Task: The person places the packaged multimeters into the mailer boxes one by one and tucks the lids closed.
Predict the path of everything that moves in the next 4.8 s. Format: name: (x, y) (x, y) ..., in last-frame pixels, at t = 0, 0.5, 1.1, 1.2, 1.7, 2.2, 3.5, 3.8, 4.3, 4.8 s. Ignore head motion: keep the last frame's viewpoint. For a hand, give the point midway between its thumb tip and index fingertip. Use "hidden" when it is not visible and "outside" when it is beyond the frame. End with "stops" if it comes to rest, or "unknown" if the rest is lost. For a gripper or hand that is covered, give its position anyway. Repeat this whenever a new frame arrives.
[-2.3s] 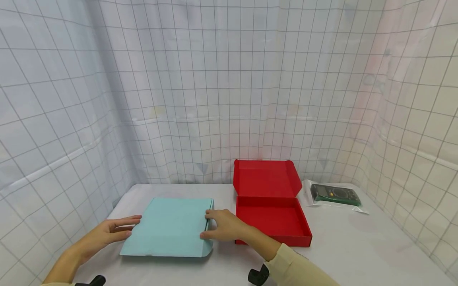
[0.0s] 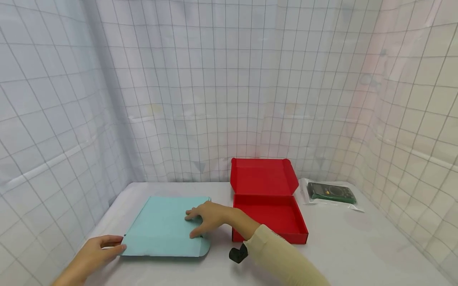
left hand: (119, 242) (117, 244) (116, 244) (116, 244) (116, 239) (134, 225) (135, 238) stops
right hand: (180, 227) (180, 228) (179, 228) (179, 228) (180, 227) (180, 229) (196, 241) (197, 248) stops

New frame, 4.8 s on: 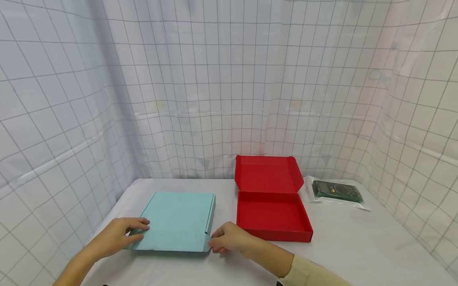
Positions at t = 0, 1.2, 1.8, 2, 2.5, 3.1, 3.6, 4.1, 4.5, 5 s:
left hand: (141, 234) (141, 234) (141, 234) (141, 234) (141, 235) (142, 236) (139, 233) (132, 229) stops
right hand: (202, 242) (200, 239) (198, 238) (197, 239) (196, 245) (197, 246) (195, 231) stops

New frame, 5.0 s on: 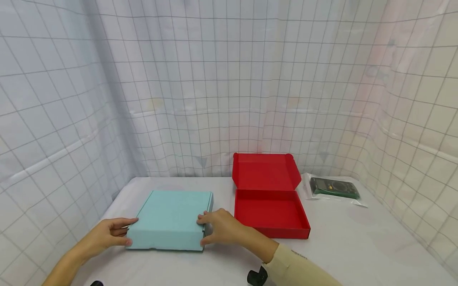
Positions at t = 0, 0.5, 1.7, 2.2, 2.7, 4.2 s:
light blue mailer box: (173, 219) (173, 218) (173, 216) (174, 216) (175, 212) (179, 197)
left hand: (128, 230) (131, 231) (131, 230) (131, 230) (134, 225) (143, 207)
right hand: (191, 232) (190, 231) (191, 229) (191, 229) (192, 221) (195, 204)

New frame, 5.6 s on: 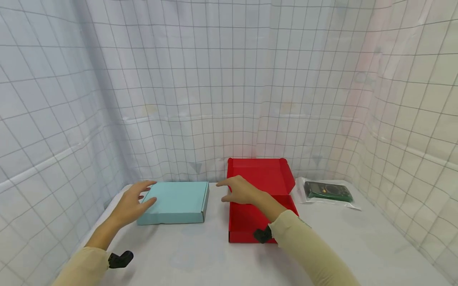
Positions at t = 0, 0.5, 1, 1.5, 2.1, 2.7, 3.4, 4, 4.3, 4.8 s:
left hand: (150, 190) (171, 187) (191, 189) (200, 193) (210, 197) (219, 204) (225, 213) stops
right hand: (212, 192) (227, 186) (242, 184) (257, 180) (279, 178) (295, 178) (307, 185) (308, 185) (310, 189) (312, 193)

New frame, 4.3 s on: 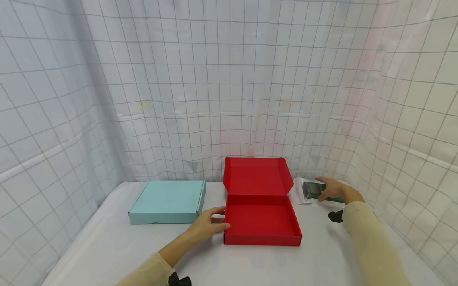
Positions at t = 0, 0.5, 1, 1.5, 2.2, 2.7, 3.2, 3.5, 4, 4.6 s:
green multimeter in plastic bag: (324, 192) (325, 194) (325, 194) (327, 195) (333, 193) (333, 190) (331, 184) (323, 182) (309, 183) (289, 191)
right hand: (309, 190) (311, 194) (311, 194) (312, 192) (316, 189) (317, 186) (314, 181) (306, 180) (292, 182) (272, 192)

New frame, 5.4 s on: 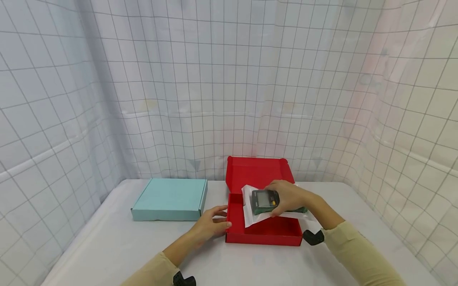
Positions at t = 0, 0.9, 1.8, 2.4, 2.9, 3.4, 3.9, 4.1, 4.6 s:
green multimeter in plastic bag: (276, 203) (266, 211) (258, 215) (258, 217) (259, 218) stops
right hand: (259, 204) (247, 212) (238, 215) (239, 217) (242, 218) (245, 218) (245, 216) (246, 213) (252, 206)

